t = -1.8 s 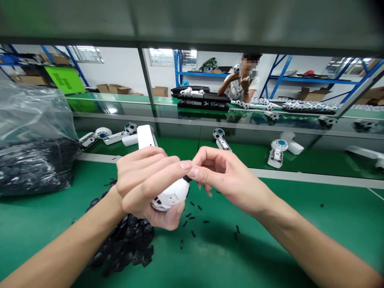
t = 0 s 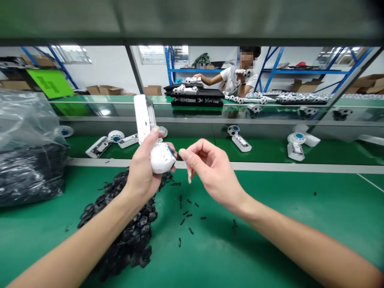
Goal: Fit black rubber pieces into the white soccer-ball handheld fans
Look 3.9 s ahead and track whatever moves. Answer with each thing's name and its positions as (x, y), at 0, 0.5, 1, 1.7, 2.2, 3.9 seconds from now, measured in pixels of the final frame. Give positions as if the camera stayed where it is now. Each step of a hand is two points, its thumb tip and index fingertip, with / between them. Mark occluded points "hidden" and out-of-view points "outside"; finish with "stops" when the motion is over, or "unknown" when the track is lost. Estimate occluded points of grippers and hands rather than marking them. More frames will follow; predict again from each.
white soccer-ball handheld fan: (152, 138) (154, 140) (165, 133) (110, 119) (117, 118) (183, 146)
black rubber piece: (179, 157) (173, 168) hidden hidden hidden hidden
left hand: (161, 128)/(163, 135) (162, 128)/(168, 149) (177, 132)/(173, 156) (101, 96)/(123, 116) (113, 99)/(133, 126) (175, 170)/(172, 165)
right hand: (176, 150)/(186, 162) (162, 175)/(177, 177) (156, 187)/(188, 169) (150, 225)/(146, 220) (153, 223)/(154, 221) (168, 184)/(181, 177)

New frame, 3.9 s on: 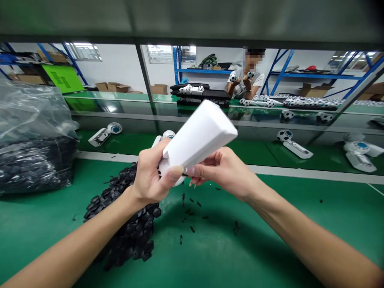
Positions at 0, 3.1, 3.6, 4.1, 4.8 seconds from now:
white soccer-ball handheld fan: (105, 134) (140, 129) (150, 121) (160, 135) (183, 164)
black rubber piece: hidden hidden hidden (163, 212) (196, 151)
left hand: (184, 167)/(179, 162) (148, 122)/(145, 122) (153, 102)/(157, 117) (174, 119)/(167, 116) (190, 141)/(186, 143)

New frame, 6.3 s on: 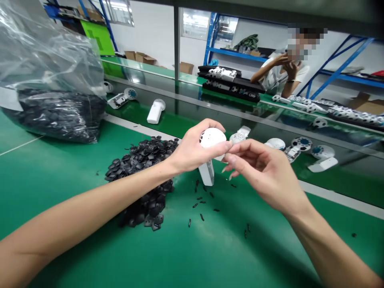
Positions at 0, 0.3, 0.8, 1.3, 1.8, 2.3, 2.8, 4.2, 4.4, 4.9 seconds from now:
white soccer-ball handheld fan: (210, 152) (208, 152) (216, 154) (212, 152) (216, 155) (214, 156) (209, 151) (201, 142) (200, 144) (213, 172)
black rubber piece: hidden hidden hidden hidden hidden hidden hidden (180, 192) (213, 155) (215, 152)
left hand: (235, 145)/(223, 136) (231, 137)/(220, 132) (232, 126)/(222, 133) (234, 153)/(219, 135) (238, 152)/(228, 139) (238, 155)/(228, 138) (233, 147)/(219, 130) (224, 127)/(214, 128) (222, 127)/(213, 131) (217, 130)/(214, 139)
right hand: (221, 155)/(225, 157) (217, 151)/(219, 149) (223, 147)/(223, 154) (228, 157)/(216, 155) (217, 158)/(209, 129) (217, 156)/(211, 128) (216, 150)/(220, 128) (183, 190)/(179, 196) (213, 159)/(207, 156) (215, 154)/(214, 155)

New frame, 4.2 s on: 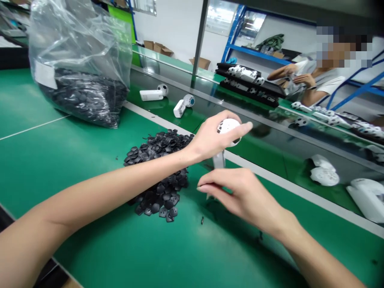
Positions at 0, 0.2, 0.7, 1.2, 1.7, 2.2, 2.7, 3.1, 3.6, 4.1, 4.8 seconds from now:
white soccer-ball handheld fan: (224, 141) (224, 143) (233, 173) (232, 177) (238, 180) (223, 138) (223, 139) (225, 143) (240, 146) (245, 157) (247, 164)
black rubber piece: (199, 188) (239, 156) (241, 154) (236, 160) (241, 159) hidden hidden hidden hidden hidden hidden
black rubber piece: hidden hidden hidden hidden hidden hidden hidden (242, 158) (287, 147) (269, 166) (266, 157)
left hand: (254, 128)/(240, 129) (251, 129)/(238, 132) (242, 131)/(237, 140) (248, 134)/(235, 149) (261, 129)/(249, 145) (255, 123)/(238, 127) (254, 128)/(239, 133) (258, 128)/(239, 137) (259, 136)/(248, 141) (254, 161)/(262, 150) (277, 174)/(262, 170)
right hand: (202, 187)/(197, 191) (239, 160)/(234, 157) (240, 156)/(240, 157) (231, 161)/(240, 161) (238, 153)/(246, 158) (186, 188)/(184, 181) (186, 184)/(185, 184) (235, 168)/(233, 161) (286, 157)/(277, 152) (272, 179)/(262, 174) (272, 179)/(256, 181)

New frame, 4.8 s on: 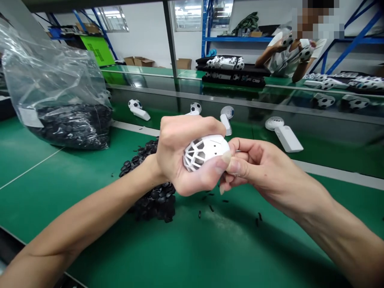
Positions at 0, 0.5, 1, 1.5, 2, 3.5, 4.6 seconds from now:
white soccer-ball handheld fan: (206, 154) (202, 137) (197, 129) (198, 131) (197, 135) (222, 103) (228, 113)
black rubber piece: (225, 143) (225, 138) (206, 127) hidden hidden hidden hidden
black rubber piece: hidden hidden hidden hidden (234, 160) (234, 131) hidden
left hand: (230, 157)/(224, 156) (214, 108)/(215, 127) (201, 93)/(196, 122) (205, 101)/(196, 126) (215, 112)/(198, 134) (219, 123)/(228, 118) (245, 145)/(226, 136)
right hand: (219, 164)/(225, 168) (209, 149)/(221, 157) (184, 183)/(184, 185) (182, 184)/(185, 188) (234, 161)/(234, 166) (230, 132)/(236, 137) (226, 146)/(215, 117)

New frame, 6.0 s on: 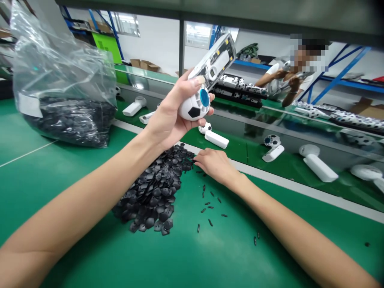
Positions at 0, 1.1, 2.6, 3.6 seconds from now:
white soccer-ball handheld fan: (204, 80) (223, 117) (281, 157) (228, 125)
left hand: (194, 82)/(206, 73) (229, 118)/(222, 117) (265, 157)/(258, 138) (232, 127)/(225, 128)

